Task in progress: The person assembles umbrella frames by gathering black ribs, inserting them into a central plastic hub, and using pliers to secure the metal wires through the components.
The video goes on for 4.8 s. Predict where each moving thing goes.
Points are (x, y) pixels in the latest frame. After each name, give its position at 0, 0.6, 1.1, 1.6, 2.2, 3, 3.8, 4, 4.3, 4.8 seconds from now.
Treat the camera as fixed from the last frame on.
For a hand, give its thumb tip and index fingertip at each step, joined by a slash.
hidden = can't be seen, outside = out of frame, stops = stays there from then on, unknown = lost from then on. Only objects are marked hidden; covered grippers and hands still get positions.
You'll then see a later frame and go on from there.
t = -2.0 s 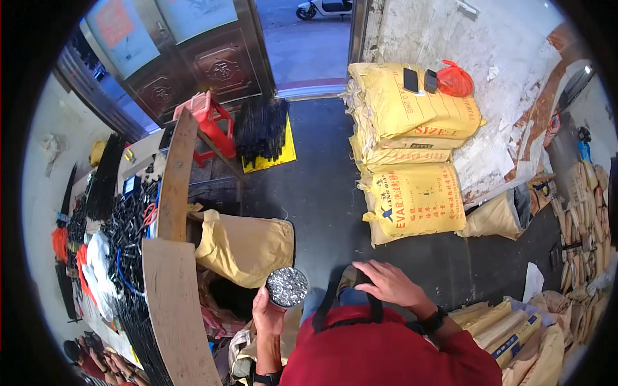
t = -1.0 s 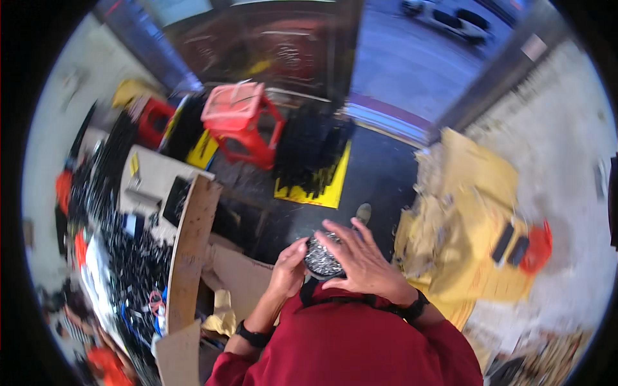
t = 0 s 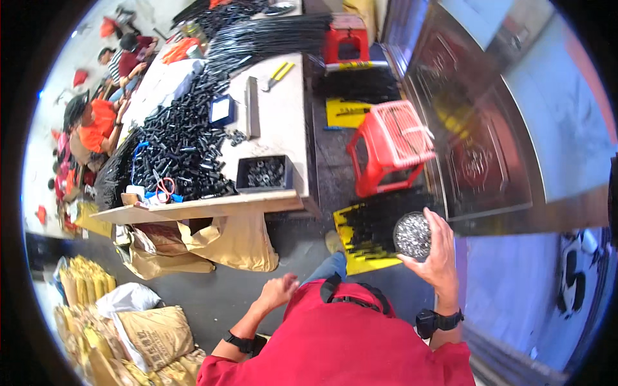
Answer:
round tin of small metal pieces: (413, 236) (331, 60) (241, 67) (229, 86) (231, 95) (231, 90) stops
left hand: (297, 282)/(294, 276) (284, 265)/(280, 262) (271, 237)/(275, 233) (290, 234)/(305, 232) (285, 226)/(304, 228) (288, 215)/(303, 217) (292, 217)/(295, 223) (285, 217)/(293, 223) (285, 215)/(296, 219) (283, 207)/(284, 214)
right hand: (403, 255)/(429, 210) (338, 77)/(332, 34) (250, 78)/(236, 55) (241, 93)/(221, 81) (244, 102)/(223, 91) (186, 111)/(193, 109) (205, 149)/(197, 152) (207, 145)/(196, 150) (173, 174)/(174, 169) (185, 184)/(184, 185)

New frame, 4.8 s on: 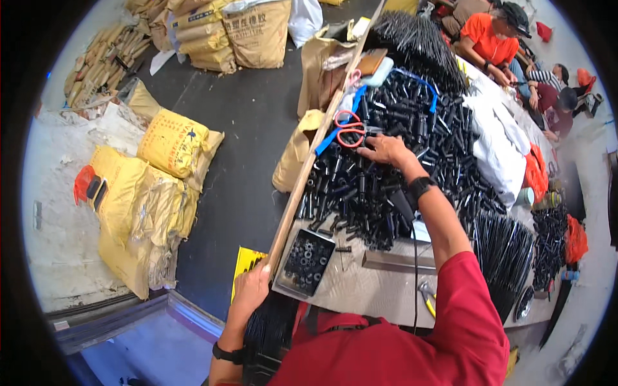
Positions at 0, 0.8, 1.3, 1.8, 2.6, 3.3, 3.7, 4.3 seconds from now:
red-handled scissors: (351, 129) (354, 142) (374, 112) (385, 89) (389, 95) stops
long blue plastic tool: (332, 135) (332, 135) (370, 113) (397, 85) (424, 85) stops
left hand: (267, 268)/(267, 261) (267, 271)/(269, 261) (266, 275)/(267, 263) (267, 279)/(264, 268) (262, 336)/(260, 337) outside outside outside
right hand: (359, 151)/(365, 145) (361, 168)/(359, 145) (378, 145)/(378, 126) (394, 101)/(383, 88) (410, 372)/(408, 373) (496, 284)/(497, 284) (460, 317)/(461, 317) (392, 356)/(394, 356)

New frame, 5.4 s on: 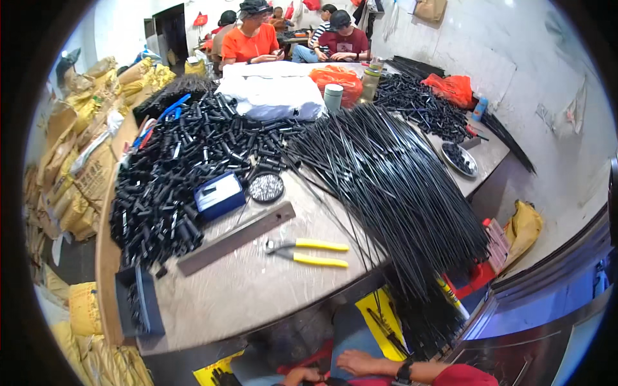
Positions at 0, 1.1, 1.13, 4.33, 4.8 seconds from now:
left hand: (326, 380)/(326, 375) (312, 326)/(309, 322) (312, 326)/(309, 322) unknown
right hand: (341, 370)/(338, 366) (332, 341)/(327, 332) (332, 341)/(326, 332) outside (515, 364)/(516, 365)

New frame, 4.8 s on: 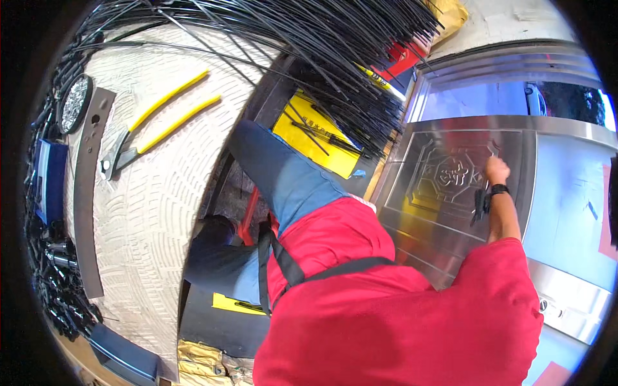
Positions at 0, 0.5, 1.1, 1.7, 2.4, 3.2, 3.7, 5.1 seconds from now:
right hand: (486, 162)/(486, 162) (320, 21)/outside (170, 29)/outside outside unknown

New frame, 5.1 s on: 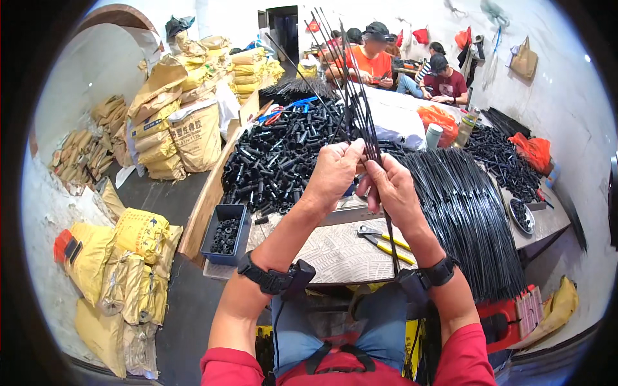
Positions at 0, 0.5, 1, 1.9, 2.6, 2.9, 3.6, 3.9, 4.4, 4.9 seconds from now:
bunch of black umbrella ribs: (370, 154) (377, 171) (349, 181) (333, 164) (337, 165) (364, 167) (357, 170) (357, 182) (346, 186) (325, 220)
left hand: (359, 142)/(369, 153) (335, 143)/(351, 155) (355, 167)/(361, 151) (332, 149)/(345, 149) (339, 152)/(353, 151) (374, 168)/(380, 154) (363, 171)/(371, 154) (359, 176)/(368, 161) (335, 188)/(338, 186) (333, 210)/(336, 202)
right hand: (369, 163)/(364, 168) (373, 173)/(369, 181) (358, 206)/(350, 209) (434, 204)/(440, 207) (451, 195)/(455, 192) (450, 157)/(456, 160) (369, 181)/(379, 181) (367, 189)/(366, 194) (351, 204)/(339, 210) (339, 262)/(320, 260)

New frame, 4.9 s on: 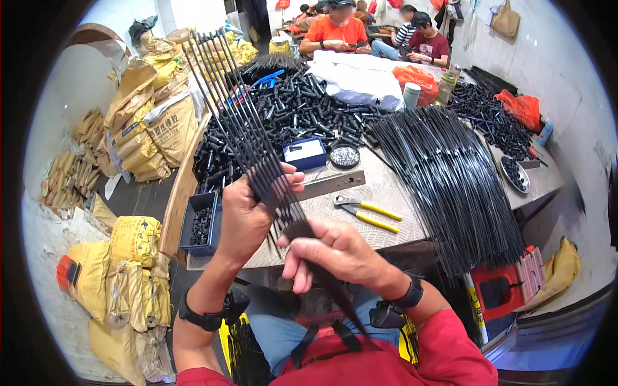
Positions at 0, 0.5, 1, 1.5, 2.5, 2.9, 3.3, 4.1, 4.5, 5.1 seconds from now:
bunch of black umbrella ribs: (278, 198) (307, 226) (295, 254) (301, 259) (301, 252) (303, 256) (299, 252) (297, 252) (299, 254) (302, 253)
left hand: (287, 186)/(291, 176) (290, 171)/(298, 156) (278, 275)/(277, 215) (303, 270)/(311, 241) (309, 268)/(308, 235) (301, 263)/(308, 236) (292, 256)/(307, 233) (290, 256)/(306, 233) (290, 255)/(307, 231) (309, 263)/(307, 228)
right hand: (297, 243)/(279, 242) (317, 264)/(308, 264) (305, 285)/(298, 285) (331, 268)/(328, 262) (308, 151)/(310, 151) (308, 159)/(308, 158) (324, 175)/(314, 174) (316, 176)/(307, 175) (303, 175)/(299, 169) (308, 149)/(308, 148)

